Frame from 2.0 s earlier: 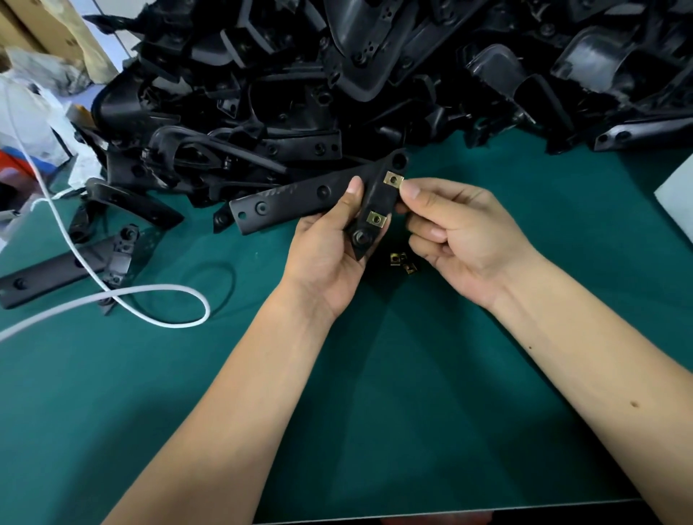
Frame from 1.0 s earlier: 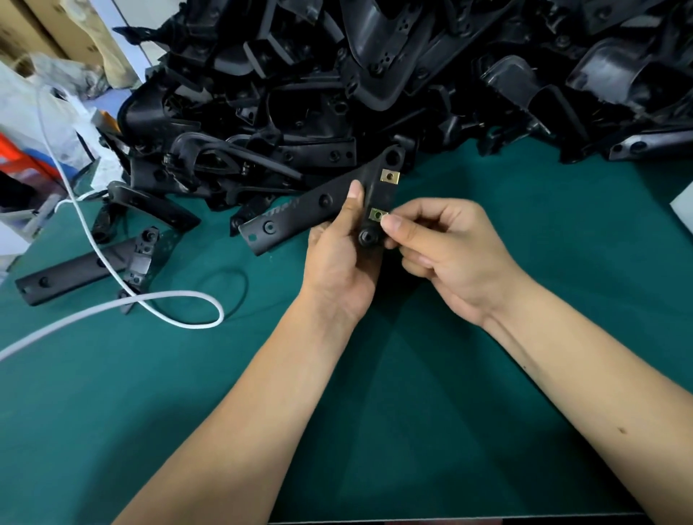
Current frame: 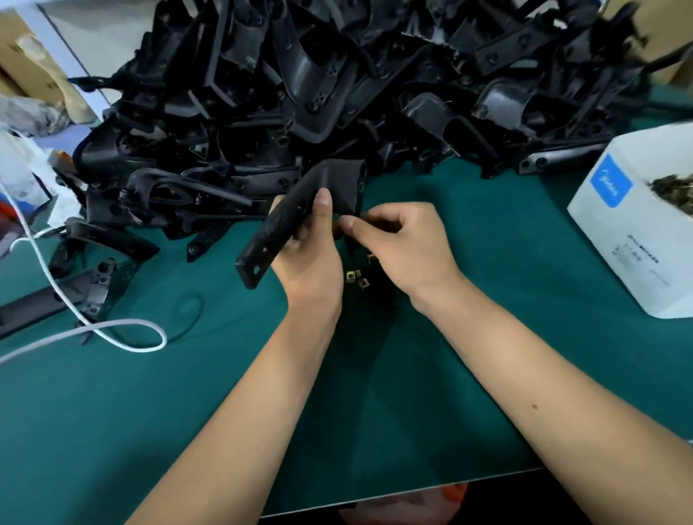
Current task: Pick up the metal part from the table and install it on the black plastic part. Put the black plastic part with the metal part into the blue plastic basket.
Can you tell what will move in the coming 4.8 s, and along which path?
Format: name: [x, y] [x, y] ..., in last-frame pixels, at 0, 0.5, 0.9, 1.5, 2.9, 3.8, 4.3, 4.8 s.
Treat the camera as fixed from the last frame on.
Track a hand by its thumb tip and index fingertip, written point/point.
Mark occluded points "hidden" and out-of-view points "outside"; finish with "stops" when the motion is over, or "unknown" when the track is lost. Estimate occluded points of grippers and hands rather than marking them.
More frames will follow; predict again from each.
black plastic bracket: [303, 200] outside outside outside hidden hidden hidden hidden
black plastic bracket: [60, 299] hidden hidden hidden [38, 312] [96, 345] [321, 282] [329, 258]
brass clip nut: hidden hidden hidden hidden hidden [347, 234] [388, 221] [389, 217]
left hand: [321, 195]/[312, 195] outside outside outside [156, 284]/[155, 266] [240, 320]/[234, 265] [357, 210]/[347, 220] [334, 196]/[346, 197]
right hand: [341, 218]/[356, 245] outside outside outside [351, 269]/[337, 267] [350, 222]/[333, 234] [392, 218]/[387, 213] [396, 218]/[394, 210]

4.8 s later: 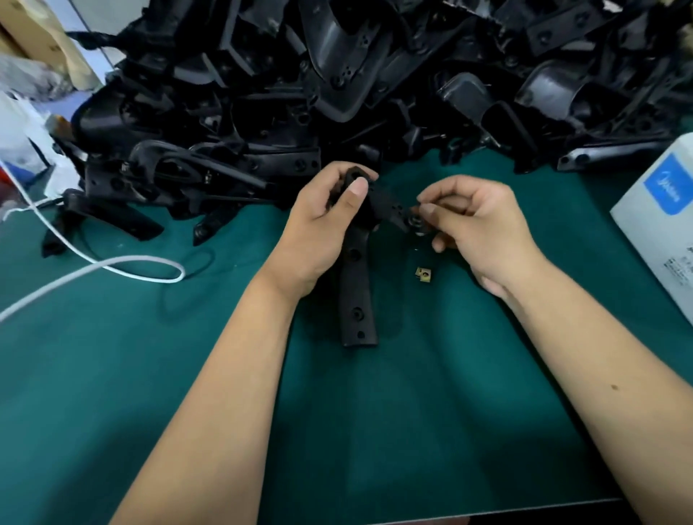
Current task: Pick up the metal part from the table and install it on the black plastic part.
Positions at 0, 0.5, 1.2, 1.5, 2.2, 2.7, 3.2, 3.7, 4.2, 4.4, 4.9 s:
black plastic bracket: [356, 254] [333, 265] [338, 269] [339, 272] [348, 281] [334, 259] [320, 242] [332, 260] [337, 261] [340, 251] [360, 290]
brass clip nut: [416, 210] [415, 199] [404, 212] [400, 211] [404, 224] [384, 200] [351, 174] [371, 194] [373, 196] hidden hidden
brass clip nut: [422, 274] [422, 274] [422, 274] [422, 274] [424, 276] [425, 277] [421, 262] [403, 210] [390, 225] [395, 211] [397, 207]
brass clip nut: [427, 277] [427, 277] hidden hidden hidden hidden [424, 261] [409, 211] [393, 226] [399, 211] [400, 210]
left hand: [358, 182]/[371, 184] [365, 198]/[381, 207] [380, 213]/[383, 213] [382, 215]/[385, 215] [400, 227]/[402, 238] [374, 207]/[392, 190] [342, 182]/[361, 174] [382, 206]/[372, 197] [381, 224]/[376, 208] [362, 206]/[349, 196] [381, 203]/[384, 209]
right hand: [423, 211]/[423, 203] [414, 210]/[411, 202] [407, 208]/[401, 214] [404, 210]/[402, 213] [408, 221]/[415, 203] [421, 278]/[426, 260] [425, 271]/[428, 259] [409, 220]/[404, 206] [383, 240]/[384, 220] [394, 225]/[389, 206] [392, 220]/[392, 197]

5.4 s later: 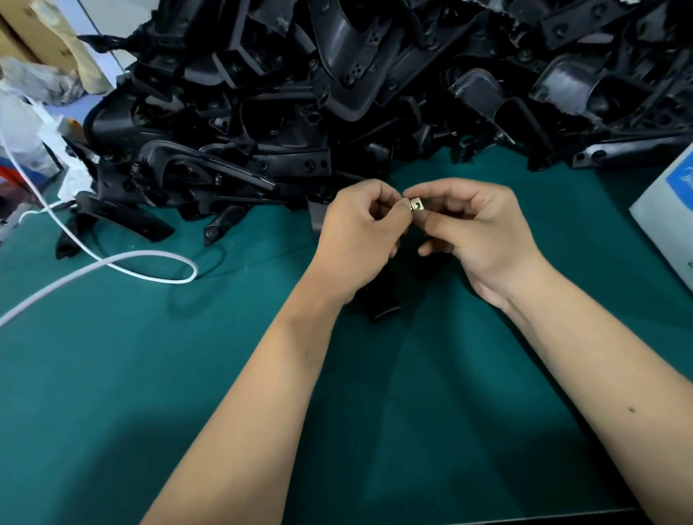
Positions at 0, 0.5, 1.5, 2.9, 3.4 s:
black plastic bracket: [377, 290] [377, 290] [345, 266] [350, 263] [350, 269]
brass clip nut: [415, 203] [405, 198] [411, 216] [413, 219] [414, 224]
brass clip nut: [418, 206] [471, 181] hidden hidden hidden
left hand: [398, 206]/[402, 218] [399, 200]/[399, 212] [389, 243]/[378, 194] [405, 234]/[388, 196] [406, 238]/[390, 198]
right hand: [411, 217]/[407, 198] [454, 191]/[463, 183] [418, 218]/[414, 214] [415, 220]/[416, 215] [413, 227]/[413, 222]

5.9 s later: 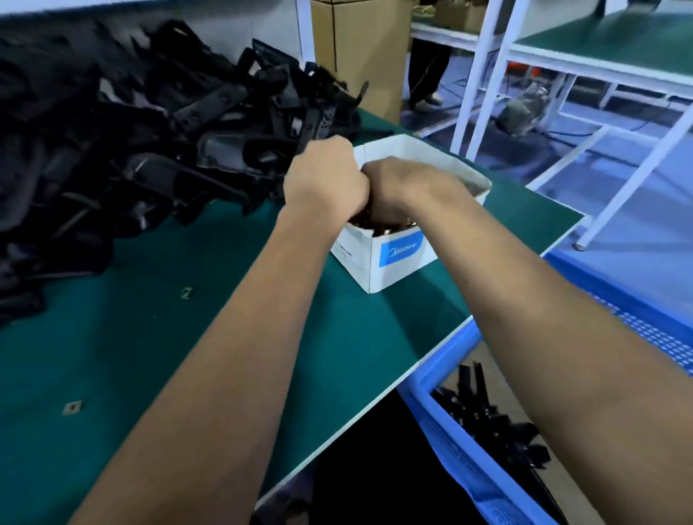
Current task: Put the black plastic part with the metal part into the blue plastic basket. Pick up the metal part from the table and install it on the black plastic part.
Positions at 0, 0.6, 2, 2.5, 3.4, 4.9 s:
black plastic bracket: hidden hidden [53, 244] [89, 281] [69, 305] [103, 316]
brass clip nut: [186, 292] [186, 292] hidden hidden [108, 285] [113, 300]
left hand: [342, 170]/[343, 173] [290, 163]/[307, 174] [26, 294]/[40, 295] [103, 304]/[71, 254] [20, 355]/[36, 280] [115, 322]/[103, 272]
right hand: [369, 209]/[363, 199] [355, 190]/[357, 190] [146, 249]/[145, 253] [126, 260]/[130, 264] [136, 287]/[124, 274] [134, 300]/[135, 271]

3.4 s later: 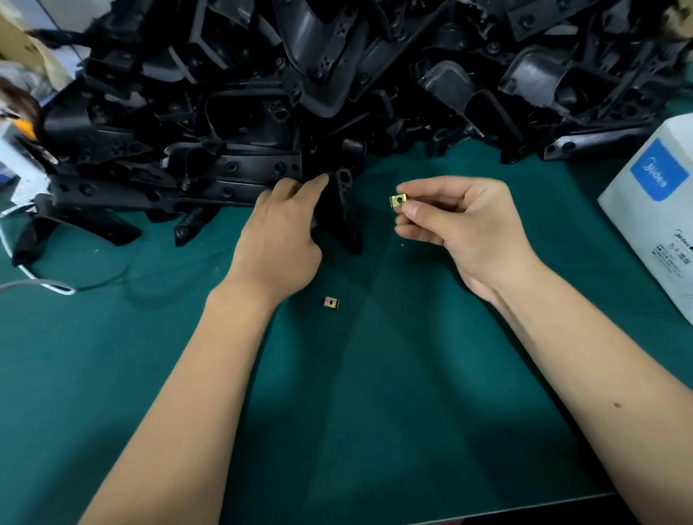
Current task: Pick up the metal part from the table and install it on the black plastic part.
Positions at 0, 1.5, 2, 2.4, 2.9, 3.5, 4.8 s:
black plastic bracket: [336, 206] [373, 229] [307, 193] [295, 189] [333, 203] [351, 216] outside
brass clip nut: [398, 200] [394, 217] [321, 174] [308, 171] [345, 180] [363, 190] hidden
brass clip nut: [330, 302] [330, 302] [330, 302] [356, 264] [387, 216] [380, 222] hidden
left hand: [294, 236]/[319, 173] [389, 240]/[382, 184] [328, 201]/[311, 156] [316, 197]/[300, 156] [360, 232]/[351, 171] [379, 250]/[352, 170] outside
right hand: [406, 210]/[403, 193] [400, 223]/[409, 193] [339, 265]/[344, 261] [329, 302]/[334, 297] [389, 211]/[387, 212] [383, 222]/[390, 212] outside

